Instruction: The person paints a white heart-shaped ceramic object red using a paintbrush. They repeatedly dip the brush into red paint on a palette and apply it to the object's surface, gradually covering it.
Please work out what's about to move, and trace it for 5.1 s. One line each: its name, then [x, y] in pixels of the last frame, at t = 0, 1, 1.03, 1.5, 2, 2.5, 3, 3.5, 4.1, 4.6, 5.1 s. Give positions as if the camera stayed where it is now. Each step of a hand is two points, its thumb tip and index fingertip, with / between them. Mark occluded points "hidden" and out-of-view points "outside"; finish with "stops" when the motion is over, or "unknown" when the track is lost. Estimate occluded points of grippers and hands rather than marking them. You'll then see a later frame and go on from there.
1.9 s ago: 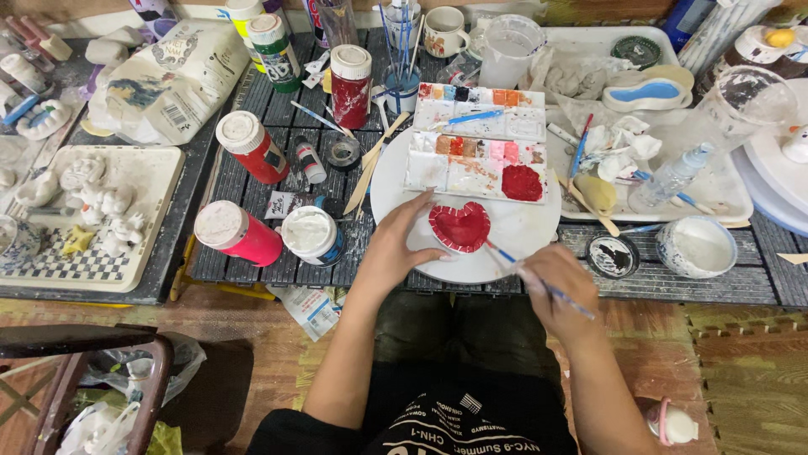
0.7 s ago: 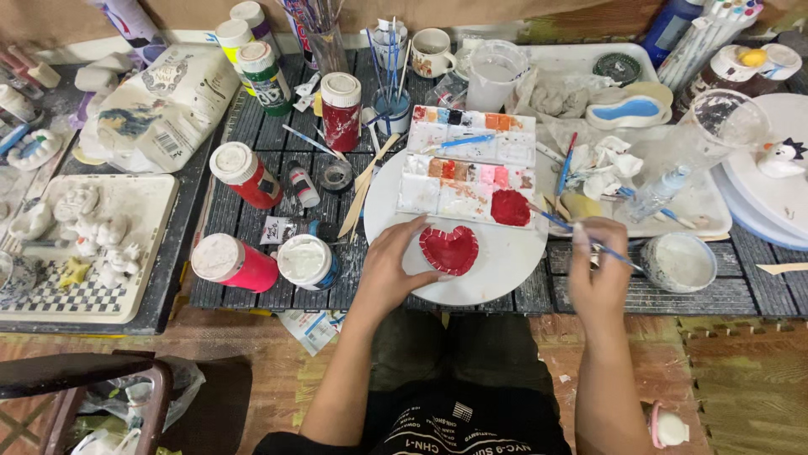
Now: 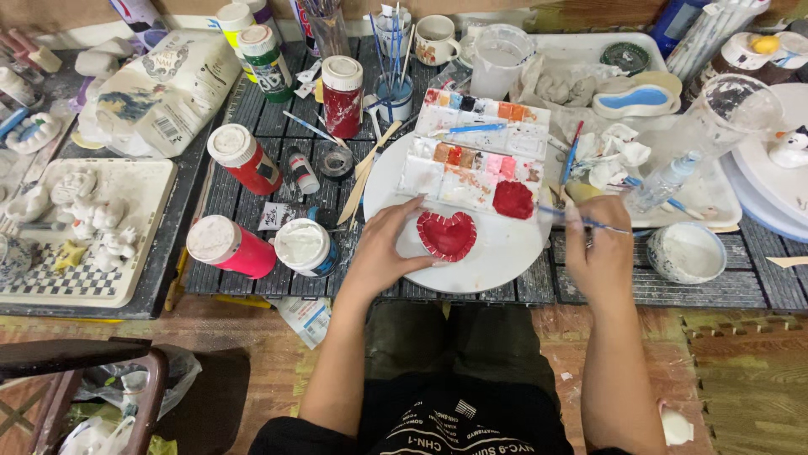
red and white ceramic heart dish: [446, 235] [450, 239] [449, 239] [429, 229] [408, 229] [441, 234] stops
long blue paintbrush with red tip: [586, 222] [585, 238] [589, 240] [585, 229] [604, 247] [556, 279] [533, 328] [563, 293] [571, 286] [574, 273] [566, 285]
left hand: [433, 265]/[420, 198] [464, 268]/[412, 200] [463, 268]/[411, 199] [435, 261]/[391, 195] [387, 256]/[400, 197] [422, 258]/[426, 208] [435, 249]/[418, 208] stops
right hand: [576, 209]/[578, 213] [585, 228]/[585, 238] [591, 230]/[590, 239] [587, 222]/[588, 232] [619, 246]/[612, 253] [584, 273]/[580, 279] [527, 319]/[531, 319] [567, 283]/[568, 284] [573, 284]/[575, 284] [580, 273]/[581, 279] [573, 280]/[574, 281]

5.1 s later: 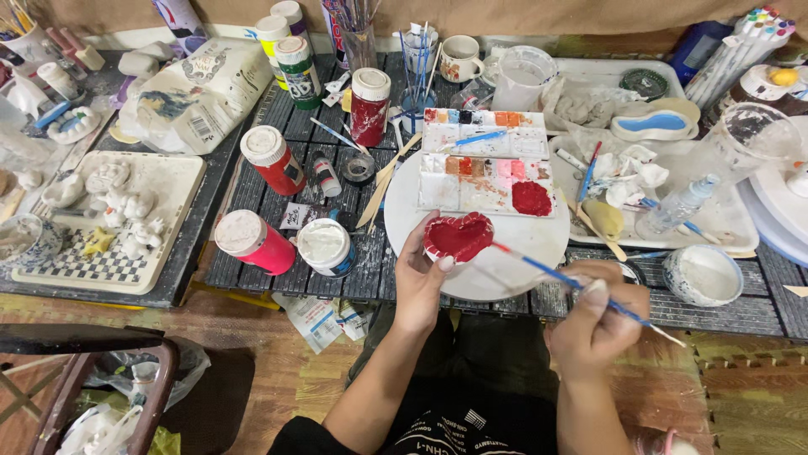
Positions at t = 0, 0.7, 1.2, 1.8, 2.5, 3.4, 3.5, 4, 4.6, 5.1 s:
long blue paintbrush with red tip: [587, 293] [599, 274] [601, 291] [606, 289] [602, 274] [570, 278] [565, 281] [569, 271] [557, 303] [555, 313]
left hand: [455, 257]/[436, 214] [447, 260]/[438, 215] [440, 268]/[445, 217] [441, 264]/[442, 216] [427, 265]/[439, 211] [421, 239]/[438, 215] [420, 240]/[438, 215] [412, 239]/[440, 218] stops
right hand: [594, 289]/[594, 290] [631, 274]/[622, 277] [625, 293]/[611, 292] [623, 285]/[615, 283] [631, 267]/[616, 279] [585, 272]/[576, 277] [581, 274]/[571, 277] [585, 265]/[577, 271] [558, 305]/[550, 298] [555, 316]/[554, 307]

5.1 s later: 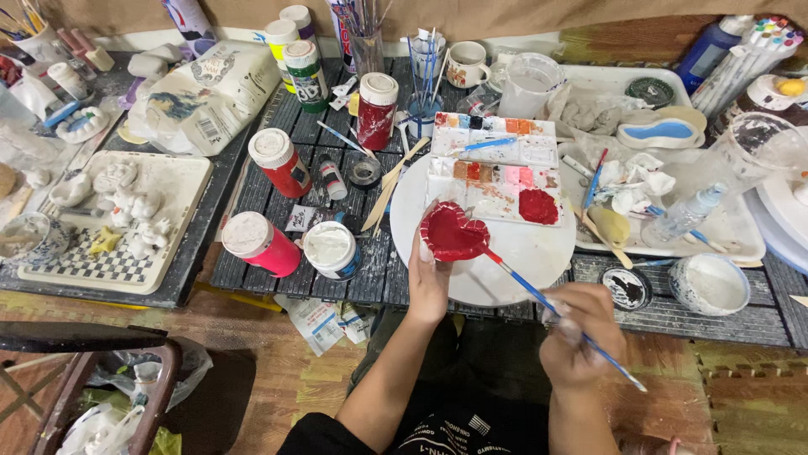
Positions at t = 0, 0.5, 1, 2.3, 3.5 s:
long blue paintbrush with red tip: [564, 320] [559, 324] [572, 318] [580, 281] [559, 316]
left hand: [421, 246]/[435, 210] [427, 253]/[425, 204] [412, 246]/[432, 215] [416, 237]/[455, 213] [415, 242]/[447, 218]
right hand: [564, 323]/[563, 313] [558, 324]/[554, 312] [575, 324]/[558, 308] [600, 274]/[589, 284] [558, 321]/[557, 313]

